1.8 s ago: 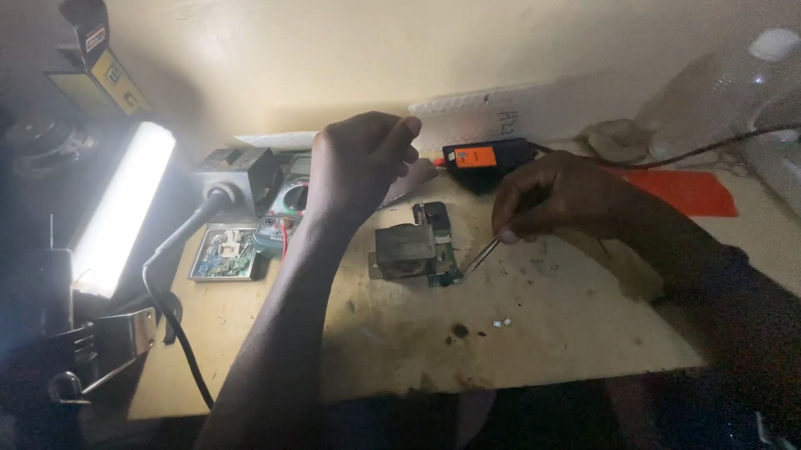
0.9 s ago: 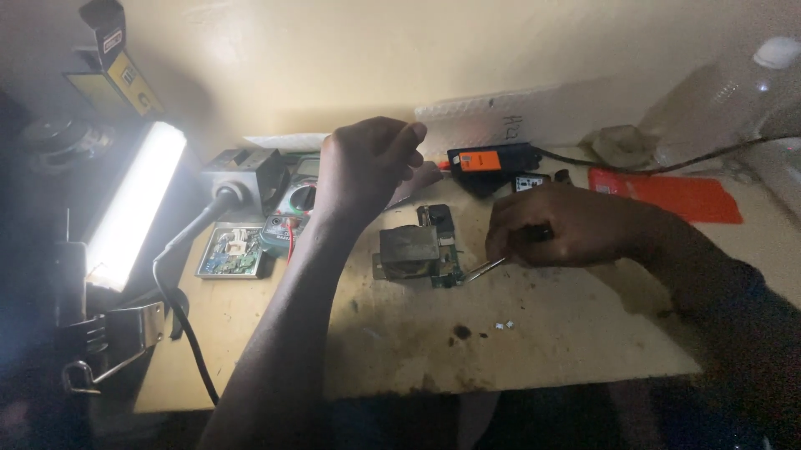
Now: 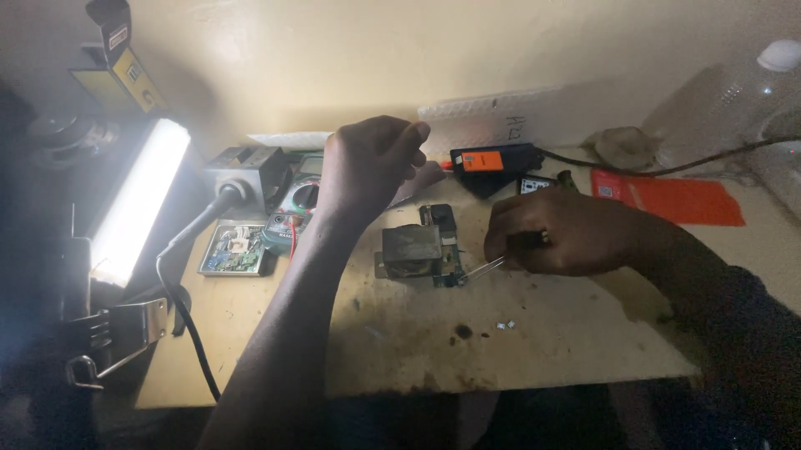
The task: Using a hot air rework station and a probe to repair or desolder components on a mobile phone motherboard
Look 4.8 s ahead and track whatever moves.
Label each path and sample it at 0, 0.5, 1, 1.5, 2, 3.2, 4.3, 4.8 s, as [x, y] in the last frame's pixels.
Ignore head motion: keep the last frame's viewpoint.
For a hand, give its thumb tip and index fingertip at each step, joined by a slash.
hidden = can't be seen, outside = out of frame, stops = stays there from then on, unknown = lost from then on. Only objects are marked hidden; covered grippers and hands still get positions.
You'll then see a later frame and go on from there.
metal tweezers: [499, 262] [501, 257] [502, 250] [472, 261] [476, 253] [338, 163] [457, 109] [498, 108]
black hot air gun with hose: hidden hidden hidden hidden hidden [87, 433] outside [141, 318]
left hand: [424, 122]/[423, 139] [425, 123]/[420, 136] [429, 123]/[422, 138] [424, 122]/[421, 137] [422, 126]/[420, 135] [131, 372]/[156, 331] outside [131, 281]/[135, 282]
right hand: [502, 256]/[497, 267] [512, 251]/[507, 260] [509, 249]/[509, 256] [476, 269]/[472, 258] [477, 255]/[476, 248] [318, 176]/[316, 192] [443, 107]/[435, 129] [485, 108]/[474, 131]

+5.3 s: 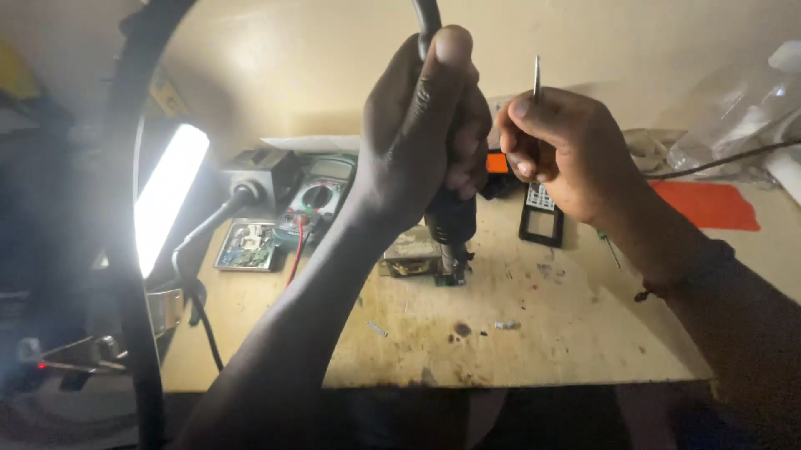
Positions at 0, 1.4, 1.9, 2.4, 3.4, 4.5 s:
metal tweezers: [537, 110] [520, 203] [524, 199] [554, 238] [531, 276] [531, 262]
black hot air gun with hose: [448, 169] [457, 168] [448, 166] [442, 143] [437, 149] [441, 143]
left hand: [452, 35]/[458, 114] [508, 61]/[479, 116] [489, 49]/[480, 108] [477, 11]/[463, 96] [478, 35]/[470, 92] [474, 22]/[472, 77]
right hand: [515, 107]/[502, 129] [524, 212]/[515, 205] [513, 209]/[514, 197] [544, 200]/[530, 224] [525, 297]/[551, 291] [522, 278]/[529, 272]

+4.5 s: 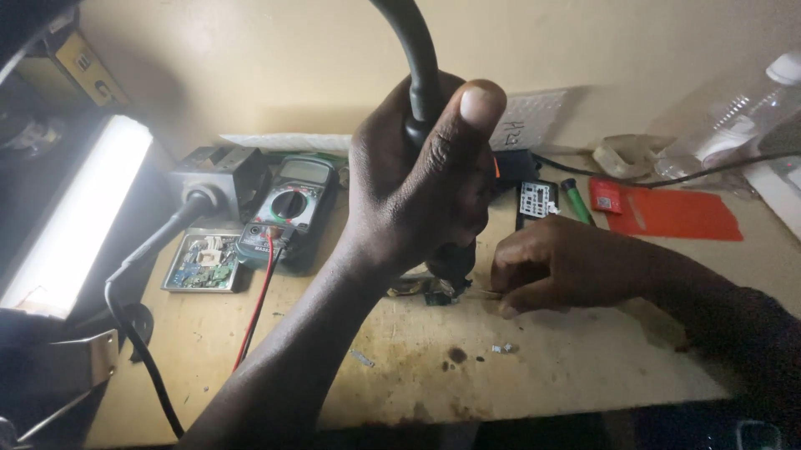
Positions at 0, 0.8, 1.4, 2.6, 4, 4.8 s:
metal tweezers: [511, 297] [518, 313] [528, 318] [523, 322] stops
black hot air gun with hose: [443, 206] [441, 219] [450, 231] stops
left hand: [486, 92]/[469, 133] [480, 86]/[455, 140] [496, 93]/[460, 151] [496, 101]/[467, 149] [496, 97]/[462, 146] [496, 99]/[463, 154]
right hand: [502, 314]/[508, 307] [496, 329]/[523, 315] [494, 328]/[516, 316] [489, 330]/[507, 323] [486, 331]/[510, 323] [485, 332]/[516, 322]

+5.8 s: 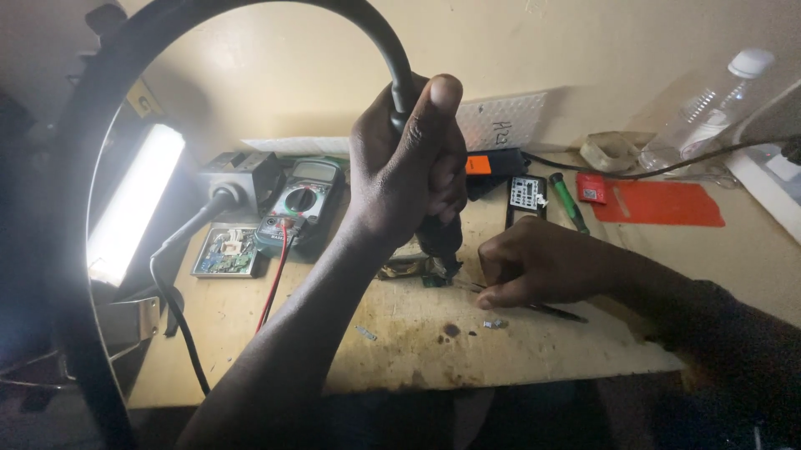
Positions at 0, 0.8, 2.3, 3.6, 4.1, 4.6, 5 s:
metal tweezers: [517, 300] [515, 301] [515, 302] [515, 302] [518, 301] [519, 284] [520, 282]
right hand: [483, 309]/[506, 297] [481, 308]/[506, 297] [480, 309]/[501, 301] [478, 308]/[501, 301] [485, 309]/[505, 300] [491, 288]/[509, 286] [491, 285]/[502, 283]

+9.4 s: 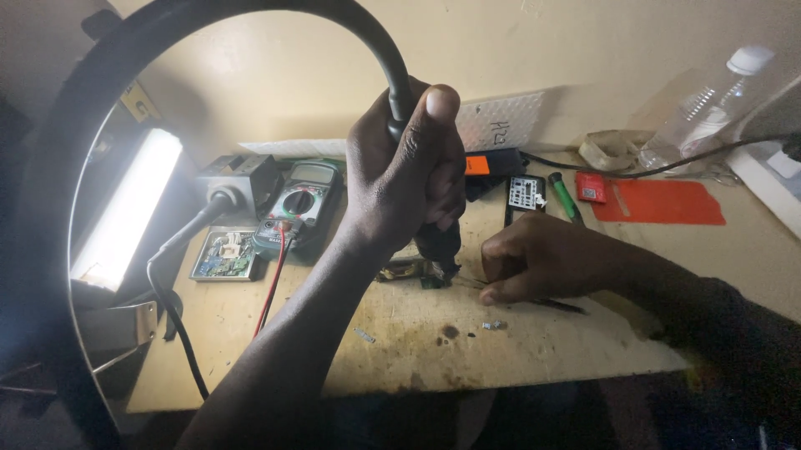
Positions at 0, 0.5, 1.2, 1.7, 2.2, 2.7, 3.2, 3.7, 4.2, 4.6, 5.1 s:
metal tweezers: [518, 295] [520, 298] [516, 302] [516, 304] [515, 303] [515, 304] [515, 304] [514, 304] [517, 301] [509, 261] [517, 190]
right hand: [487, 304]/[512, 295] [485, 308]/[504, 300] [479, 312]/[503, 301] [480, 312]/[501, 301] [479, 312]/[498, 305] [478, 311]/[498, 302] [478, 311]/[503, 301] [477, 312]/[497, 303] [479, 312]/[500, 302] [482, 257]/[496, 258] [512, 182]/[506, 183]

